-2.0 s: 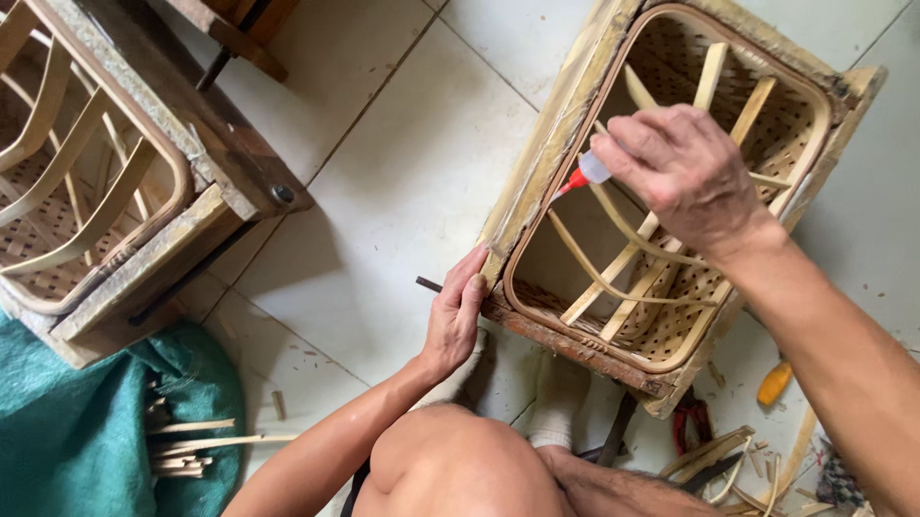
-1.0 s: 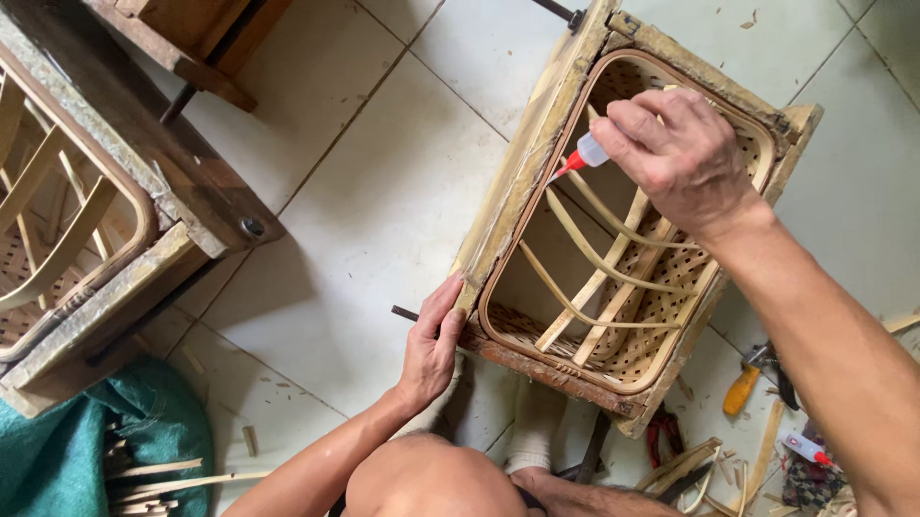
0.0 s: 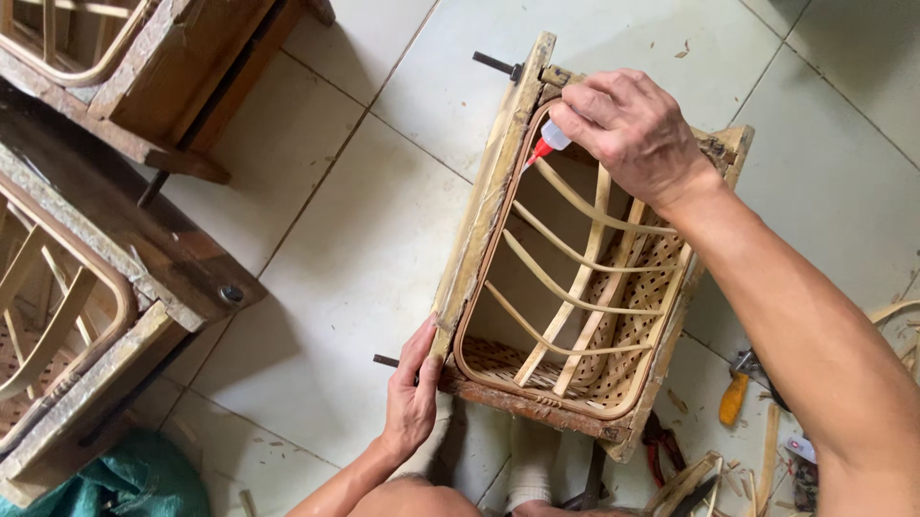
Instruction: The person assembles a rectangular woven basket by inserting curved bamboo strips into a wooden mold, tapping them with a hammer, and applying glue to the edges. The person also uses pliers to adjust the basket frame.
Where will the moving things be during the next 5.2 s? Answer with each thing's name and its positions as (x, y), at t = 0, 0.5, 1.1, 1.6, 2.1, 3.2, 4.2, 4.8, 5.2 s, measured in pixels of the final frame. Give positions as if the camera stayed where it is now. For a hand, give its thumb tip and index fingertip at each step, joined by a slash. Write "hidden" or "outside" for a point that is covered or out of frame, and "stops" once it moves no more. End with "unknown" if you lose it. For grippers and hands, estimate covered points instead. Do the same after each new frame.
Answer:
wooden mold with woven basket: (582, 258) (576, 264) (572, 265) (570, 268) (569, 266) (555, 249) (565, 257) (567, 240) (571, 248)
glue bottle with red nozzle: (552, 136) (562, 106) (569, 92) (650, 131) (639, 149) (649, 333) (674, 277) (610, 412) (612, 438)
left hand: (434, 358)/(435, 324) (432, 358)/(433, 324) (433, 357)/(434, 323) (433, 355)/(434, 320) (434, 353)/(435, 318) (409, 353)/(408, 323) (416, 352)/(413, 323) (423, 349)/(412, 314) (457, 365)/(425, 312)
right hand: (574, 114)/(560, 107) (592, 79)/(576, 71) (602, 63)/(589, 55) (656, 135)/(666, 105) (656, 162)/(667, 135) (676, 340)/(654, 338) (704, 282)/(682, 284) (637, 425)/(621, 423) (623, 465)/(648, 435)

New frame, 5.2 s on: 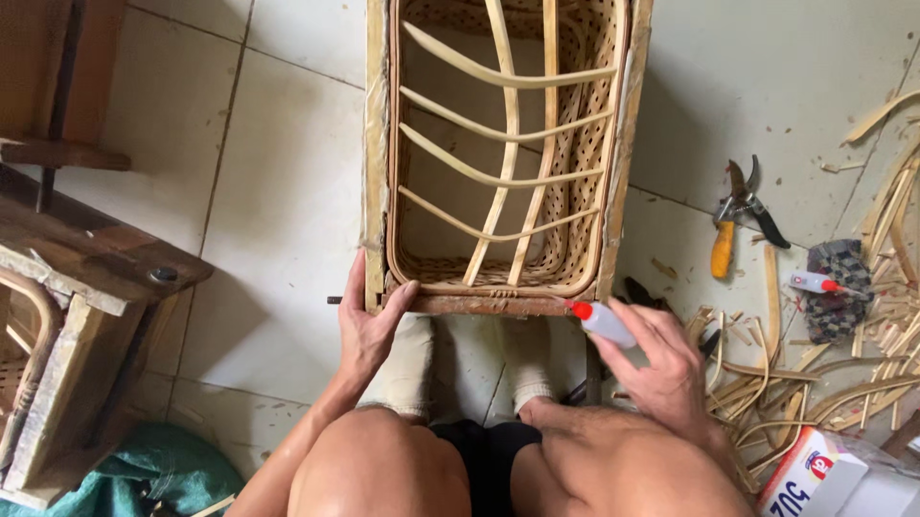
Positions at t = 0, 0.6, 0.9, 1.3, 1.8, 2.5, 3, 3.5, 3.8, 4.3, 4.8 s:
wooden mold with woven basket: (503, 136) (511, 142) (513, 138) (519, 134) (527, 128) (491, 142) (497, 160) (503, 154) outside (492, 114) (502, 127)
glue bottle with red nozzle: (605, 323) (594, 322) (574, 317) (549, 313) (525, 313) (701, 152) (709, 153) stops
left hand: (411, 286)/(371, 245) (412, 285)/(370, 245) (416, 287)/(374, 246) (414, 287)/(372, 247) (407, 282)/(377, 248) (303, 150)/(342, 149) outside outside outside (395, 290)/(381, 261) (414, 339)/(408, 323)
right hand: (600, 339)/(617, 302) (601, 335)/(605, 302) (587, 334)/(587, 300) (567, 329)/(563, 294) (545, 327)/(537, 290) (686, 157)/(699, 151) (657, 162)/(661, 152) outside/(638, 6) outside (624, 289)/(600, 265) (657, 350)/(667, 338)

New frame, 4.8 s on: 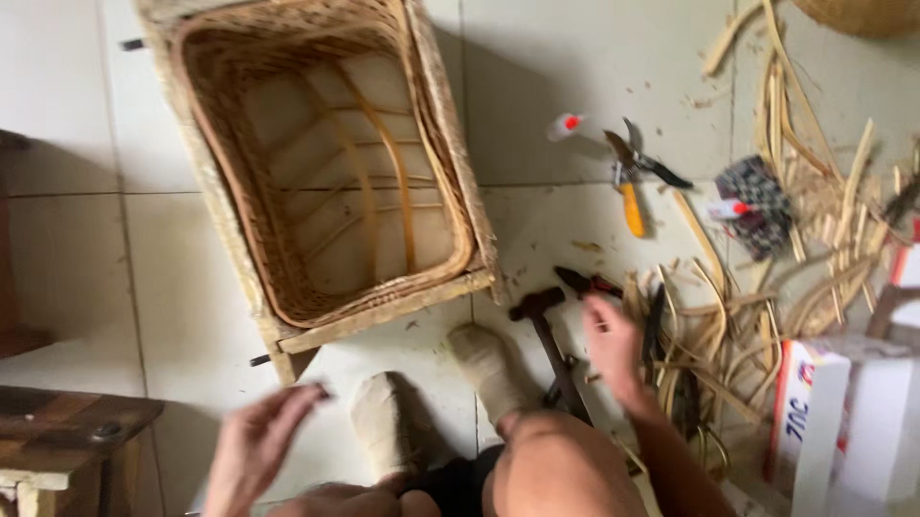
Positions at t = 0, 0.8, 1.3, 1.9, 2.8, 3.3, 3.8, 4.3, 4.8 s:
wooden mold with woven basket: (328, 165) (335, 164) (337, 169) (344, 171) (359, 167) (349, 166) (342, 167) (325, 161) (313, 172)
knife with long wooden handle: (653, 337) (661, 332) (492, 329) (492, 315) (424, 433) (375, 434) (379, 455) (412, 321) (229, 129)
left hand: (312, 394)/(313, 379) (421, 304)/(399, 272) (412, 322)/(418, 274) (424, 314)/(430, 270) (281, 329)/(252, 292) (299, 324)/(255, 286) (307, 322)/(254, 285) (300, 327)/(244, 289) (287, 316)/(219, 285)
right hand: (586, 311)/(592, 296) (644, 332)/(652, 332) (508, 351)/(478, 306) (503, 332)/(480, 292) (319, 397)/(319, 358) (263, 386)/(265, 354) (302, 404)/(288, 365) (362, 323)/(337, 299) (246, 219)/(233, 202)

